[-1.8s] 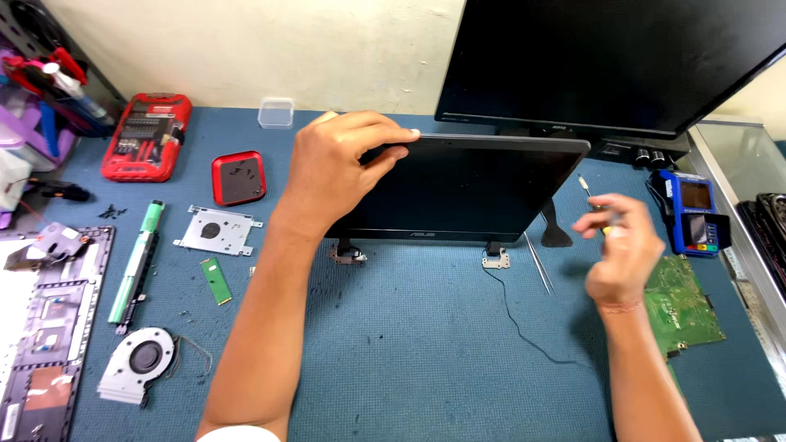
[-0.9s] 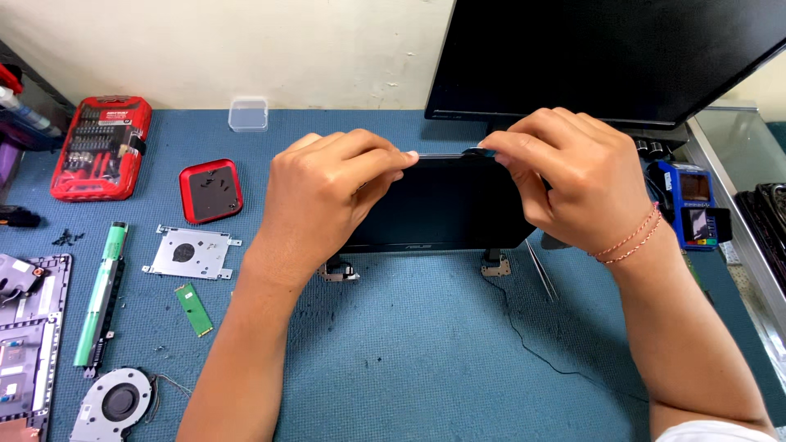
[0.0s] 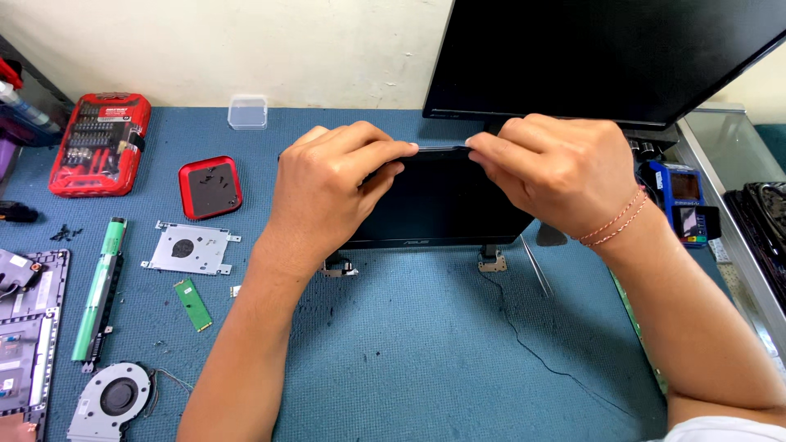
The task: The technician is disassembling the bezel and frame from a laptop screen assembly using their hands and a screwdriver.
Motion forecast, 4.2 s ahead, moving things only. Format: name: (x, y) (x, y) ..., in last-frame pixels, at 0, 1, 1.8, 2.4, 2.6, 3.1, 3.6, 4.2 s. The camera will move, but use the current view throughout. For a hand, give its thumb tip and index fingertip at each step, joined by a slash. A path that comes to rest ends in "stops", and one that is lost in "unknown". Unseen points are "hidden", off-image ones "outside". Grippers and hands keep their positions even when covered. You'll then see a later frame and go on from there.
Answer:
black ASUS laptop screen assembly: (425, 200) (437, 199) (444, 199) (439, 195) (421, 195) (406, 208) (399, 210) (398, 211)
flat metal pry tool: (464, 149) (567, 141) (566, 140) (577, 142) (502, 140) (340, 140) (331, 141) (329, 145)
left hand: (397, 157)/(410, 147) (402, 155)/(410, 149) (398, 155)/(407, 139) (374, 150)/(362, 131) (311, 170)/(324, 135) (289, 168)/(306, 128) (284, 165)/(312, 140) (282, 168)/(312, 143)
right hand: (475, 145)/(482, 147) (579, 142)/(575, 141) (577, 142)/(577, 139) (583, 143)/(588, 131) (512, 141)/(508, 129) (355, 132)/(346, 135) (349, 134)/(339, 134) (343, 136)/(334, 137)

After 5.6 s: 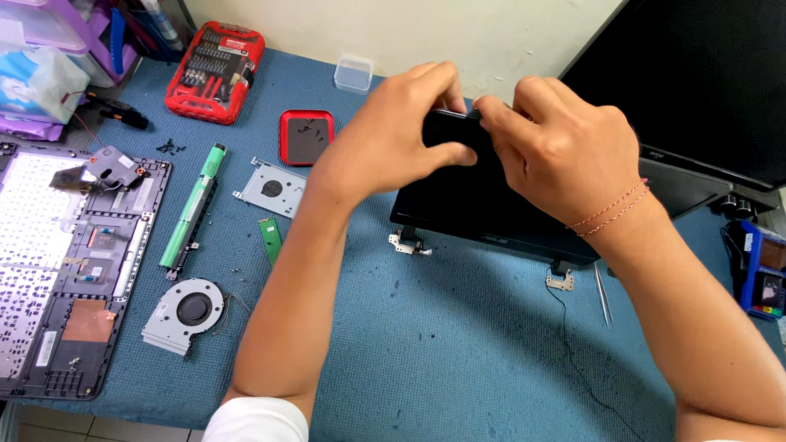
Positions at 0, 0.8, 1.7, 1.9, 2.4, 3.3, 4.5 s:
black ASUS laptop screen assembly: (531, 206) (530, 207) (525, 208) (525, 208) (525, 206) (533, 175) (543, 238)
left hand: (469, 158)/(449, 116) (475, 167)/(474, 137) (477, 165)/(471, 137) (473, 165)/(467, 140) (472, 163)/(474, 135) (435, 145)/(459, 108) (470, 121)/(411, 163)
right hand: (498, 112)/(487, 112) (492, 119)/(487, 116) (512, 132)/(503, 128) (510, 125)/(504, 130) (493, 126)/(489, 119) (635, 185)/(677, 205) (695, 327)/(641, 303)

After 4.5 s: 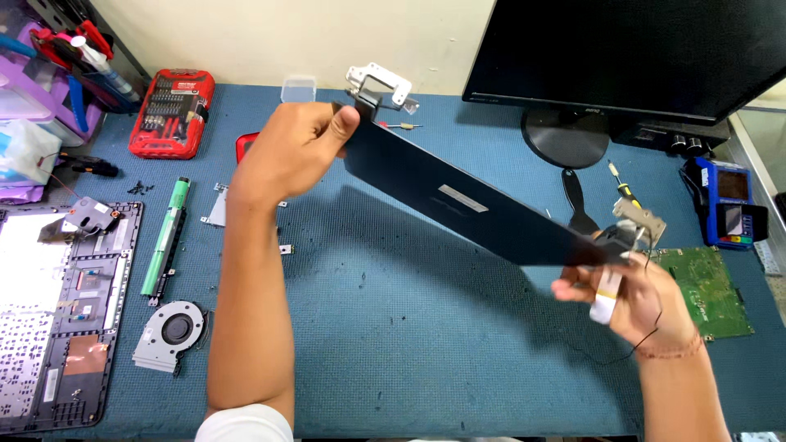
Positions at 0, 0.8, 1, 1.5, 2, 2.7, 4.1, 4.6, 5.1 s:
black ASUS laptop screen assembly: (461, 203) (419, 224) (454, 247) (461, 193) (458, 172) (467, 170) (433, 154) (426, 153) (422, 154)
flat metal pry tool: hidden hidden hidden hidden hidden (653, 140) (413, 130) (407, 130) (400, 124)
left hand: (357, 110)/(328, 158) (431, 113)/(463, 101) (465, 138)/(483, 129) (420, 122)/(450, 115) (375, 186)/(402, 132) (356, 173)/(379, 152) (373, 155)/(381, 135) (379, 140)/(387, 127) (378, 139)/(381, 127)
right hand: (622, 260)/(575, 249) (447, 318)/(487, 319) (482, 173)/(531, 159) (504, 145)/(545, 110) (539, 158)/(584, 135) (609, 169)/(649, 149) (425, 128)/(424, 130) (423, 130)/(426, 134) (420, 123)/(430, 139)

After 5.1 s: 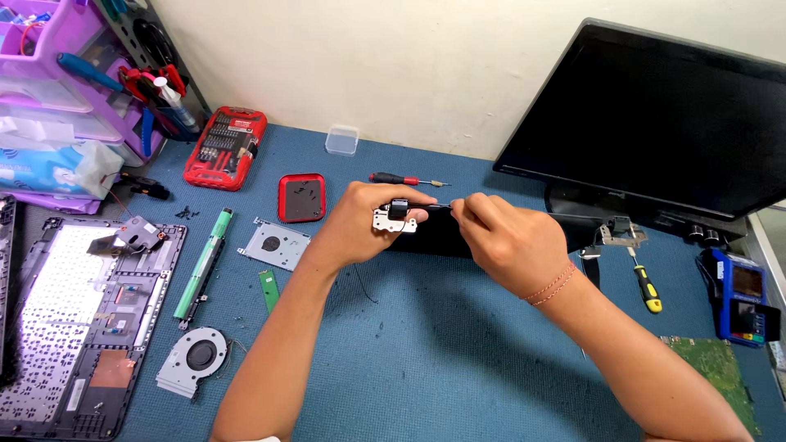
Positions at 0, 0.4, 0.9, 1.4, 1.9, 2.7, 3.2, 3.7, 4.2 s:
black ASUS laptop screen assembly: (464, 236) (469, 241) (471, 243) (449, 247) (447, 249) (443, 250) (476, 235) (463, 237) (462, 240)
flat metal pry tool: (447, 205) (447, 207) (449, 206) hidden hidden (424, 204) (451, 177) (441, 180) (437, 187)
left hand: (425, 217)/(430, 207) (424, 221)/(432, 210) (430, 221)/(438, 204) (425, 217)/(428, 203) (418, 219)/(418, 203) (411, 217)/(405, 194) (422, 190)/(399, 173) (397, 198)/(395, 185) (386, 195)/(391, 188)
right hand: (466, 208)/(473, 221) (465, 208)/(475, 219) (457, 211)/(453, 211) (445, 204)/(454, 212) (443, 207)/(456, 217) (427, 209)/(434, 203) (433, 181)/(444, 171) (424, 183)/(431, 173) (423, 192)/(434, 184)

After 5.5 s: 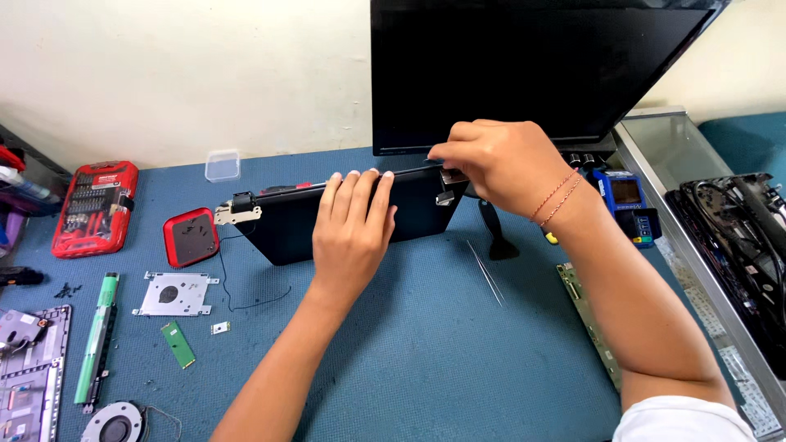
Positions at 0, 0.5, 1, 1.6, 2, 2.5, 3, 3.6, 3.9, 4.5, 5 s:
black ASUS laptop screen assembly: (356, 219) (346, 219) (343, 219) (346, 215) (352, 208) (362, 202) (424, 187) (366, 220) (360, 217) (364, 207) (360, 209)
flat metal pry tool: (435, 160) (425, 164) (432, 172) (512, 109) (488, 166) (471, 164) hidden hidden hidden (364, 189) (352, 194)
left hand: (393, 200)/(390, 174) (383, 208)/(381, 174) (385, 208)/(377, 180) (389, 207)/(374, 177) (392, 186)/(376, 164) (377, 166)/(369, 152) (374, 184)/(340, 187) (289, 242)/(289, 229) (327, 215)/(322, 211) (334, 200)/(320, 200) (329, 199)/(321, 189)
right hand: (444, 161)/(443, 164) (438, 158)/(443, 169) (434, 169)/(437, 164) (515, 107)/(511, 109) (478, 169)/(473, 165) (461, 169)/(460, 160) (419, 165)/(417, 163) (377, 207)/(374, 198) (373, 201)/(372, 190) (380, 194)/(362, 187) (375, 196)/(368, 198)

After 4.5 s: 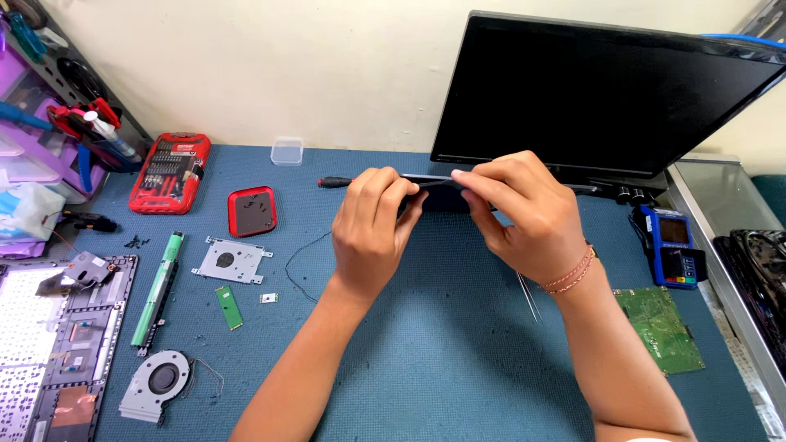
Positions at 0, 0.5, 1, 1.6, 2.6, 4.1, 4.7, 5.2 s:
black ASUS laptop screen assembly: (452, 196) (447, 198) (447, 199) (450, 198) (459, 198) (470, 198) (470, 192) (465, 189)
flat metal pry tool: (457, 179) (445, 182) (453, 180) (463, 179) hidden (520, 184) (526, 170) (522, 162)
left hand: (421, 187)/(412, 184) (415, 186)/(414, 175) (421, 188)/(415, 177) (419, 188)/(412, 181) (416, 188)/(405, 181) (405, 187)/(400, 184) (401, 175)/(398, 170) (402, 171)/(396, 163)
right hand: (470, 186)/(457, 176) (466, 187)/(460, 188) (486, 185)/(464, 180) (496, 173)/(473, 179) (519, 192)/(507, 195) (535, 197)/(531, 187) (542, 177)/(540, 170) (533, 172)/(532, 164)

